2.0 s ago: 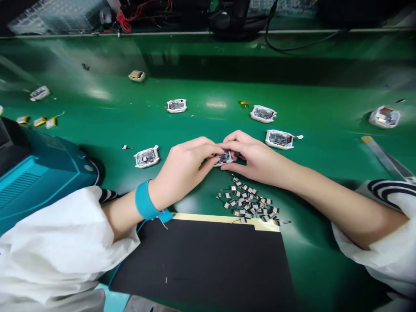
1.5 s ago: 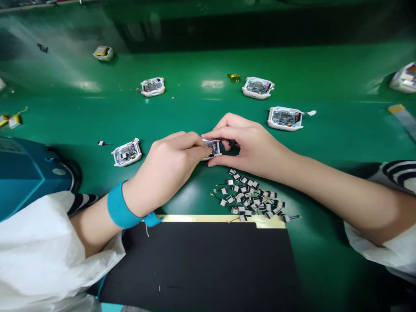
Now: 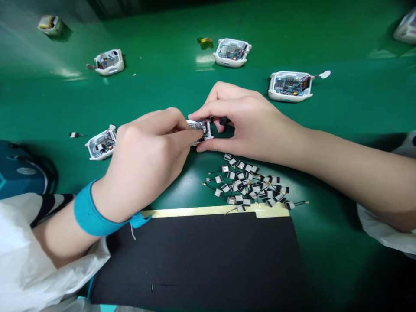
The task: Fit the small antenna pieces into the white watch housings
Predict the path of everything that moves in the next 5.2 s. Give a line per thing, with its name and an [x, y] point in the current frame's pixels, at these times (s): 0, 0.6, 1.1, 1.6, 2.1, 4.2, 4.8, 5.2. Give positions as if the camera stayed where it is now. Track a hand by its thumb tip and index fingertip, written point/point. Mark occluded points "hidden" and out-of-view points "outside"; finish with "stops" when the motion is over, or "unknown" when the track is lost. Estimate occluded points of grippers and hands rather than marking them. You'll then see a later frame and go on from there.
white watch housing: [200, 131] [200, 130] [201, 129] [201, 129] [198, 129] hidden hidden [185, 130]
small black stick tool: [223, 121] [223, 120] [224, 120] [224, 120] [247, 112] hidden hidden hidden
right hand: [198, 151]/[194, 128] [199, 149]/[192, 126] [198, 149]/[194, 127] [198, 146]/[194, 122] [242, 118]/[226, 109] unknown

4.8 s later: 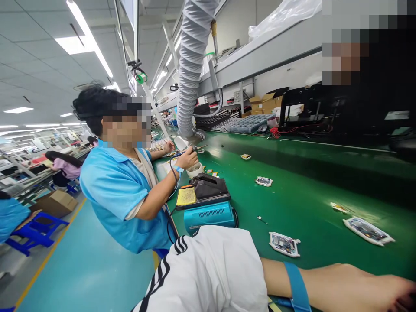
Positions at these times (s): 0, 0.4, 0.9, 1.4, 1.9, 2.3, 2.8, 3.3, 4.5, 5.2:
white watch housing: hidden outside outside outside outside outside outside outside [353, 224] [325, 200]
white watch housing: [367, 231] [367, 231] [367, 231] [367, 231] [367, 231] [367, 231] [367, 231] [367, 231] outside outside

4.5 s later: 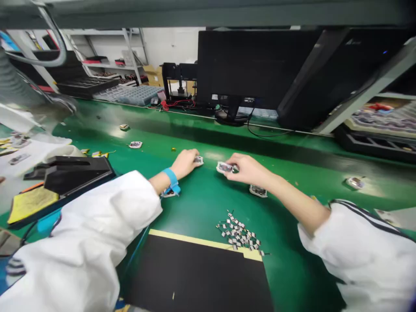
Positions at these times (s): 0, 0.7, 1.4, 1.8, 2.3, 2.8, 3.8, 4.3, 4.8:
white watch housing: [197, 161] [187, 154] stops
white watch housing: [226, 168] [229, 192] [224, 191] [222, 192] [208, 178] [213, 179] [215, 183] stops
small antenna piece with wire: hidden [227, 226] [205, 210] [207, 206] [207, 196] [207, 187] [209, 189] stops
left hand: [201, 163]/[200, 159] [224, 227]/[228, 228] [203, 213]/[208, 210] [205, 207]/[209, 205] [205, 191]/[207, 191] stops
right hand: [223, 173]/[222, 167] [222, 199]/[219, 186] [223, 186]/[217, 185] [223, 201]/[217, 186] [208, 194]/[202, 184] [209, 194]/[204, 185] stops

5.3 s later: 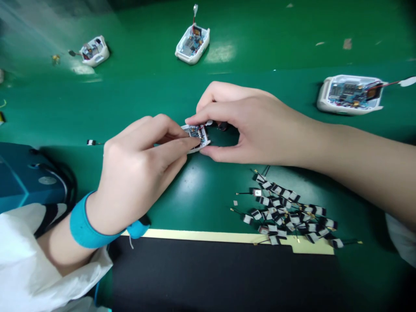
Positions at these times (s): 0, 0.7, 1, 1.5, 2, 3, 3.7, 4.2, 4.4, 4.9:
white watch housing: [196, 137] [202, 138] [202, 137] [200, 135] [201, 135] [211, 141] [214, 144] [213, 137] stops
small black stick tool: [222, 126] [206, 121] [200, 124] [200, 135] [205, 115] hidden hidden [231, 124] [228, 118] [227, 123]
left hand: [193, 150]/[199, 142] [191, 148]/[195, 148] [188, 147]/[195, 149] [188, 147]/[189, 154] [185, 149]/[197, 145] [208, 162]/[205, 77] [210, 166]/[199, 93] [210, 165]/[188, 91] [210, 165]/[189, 103] [209, 164]/[193, 109]
right hand: [202, 149]/[191, 130] [205, 124]/[199, 125] [199, 127]/[197, 133] [200, 132]/[198, 141] [202, 114]/[224, 120] [219, 137]/[219, 138] [216, 131]/[202, 135] [199, 128]/[199, 131] [200, 127]/[199, 129] [200, 131]/[202, 133]

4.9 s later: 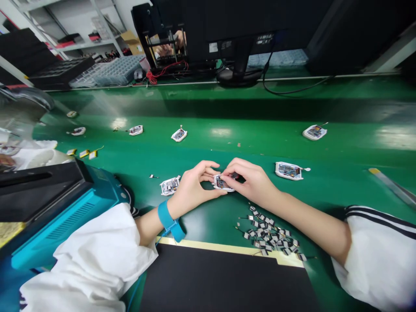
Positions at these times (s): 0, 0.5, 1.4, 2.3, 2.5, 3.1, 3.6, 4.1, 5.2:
white watch housing: [224, 183] [220, 181] [217, 186] [212, 176] [200, 156] [186, 134] stops
white watch housing: [179, 134] [179, 134] [179, 134] [193, 137] [237, 161] [230, 180] [231, 180] [229, 183] [227, 182]
small black stick tool: [235, 176] hidden hidden hidden hidden hidden [245, 173] [242, 177] hidden
small antenna piece with wire: hidden hidden hidden hidden hidden [265, 233] [237, 212] hidden [219, 197]
left hand: [227, 194]/[221, 168] [226, 193]/[219, 168] [226, 196]/[219, 171] [214, 182]/[213, 167] [202, 161]/[200, 149] [259, 231]/[264, 228] [238, 214]/[245, 208] [215, 192]/[216, 185] [217, 201]/[219, 197]
right hand: [223, 177]/[223, 178] [225, 184]/[225, 181] [217, 183]/[216, 184] [191, 143]/[187, 125] [235, 173]/[226, 149] [238, 173]/[230, 174] [236, 173]/[230, 176] [232, 175]/[227, 176] [227, 197]/[222, 197]

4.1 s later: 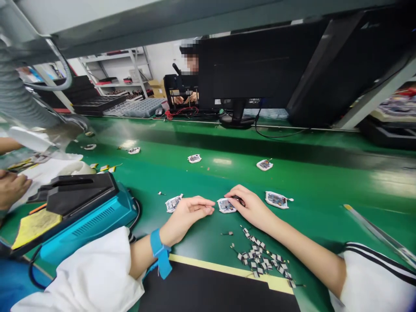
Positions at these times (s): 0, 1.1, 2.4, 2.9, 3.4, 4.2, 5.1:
white watch housing: [227, 205] [224, 202] [221, 201] [222, 202] [222, 202] [223, 202] [219, 202]
small black stick tool: [238, 200] hidden [230, 200] stops
small antenna piece with wire: hidden [217, 214] [221, 202] [223, 204] [223, 204] [222, 204] hidden
left hand: [214, 209]/[215, 204] [216, 217]/[218, 215] [217, 207]/[221, 205] [218, 207]/[221, 206] [219, 207]/[223, 207] [219, 208]/[222, 208] [218, 207]/[216, 211]
right hand: [230, 198]/[225, 199] [223, 214]/[220, 214] [224, 212]/[218, 198] [225, 212]/[219, 201] [225, 212]/[220, 200] [229, 203]/[221, 198] [224, 204]/[230, 205]

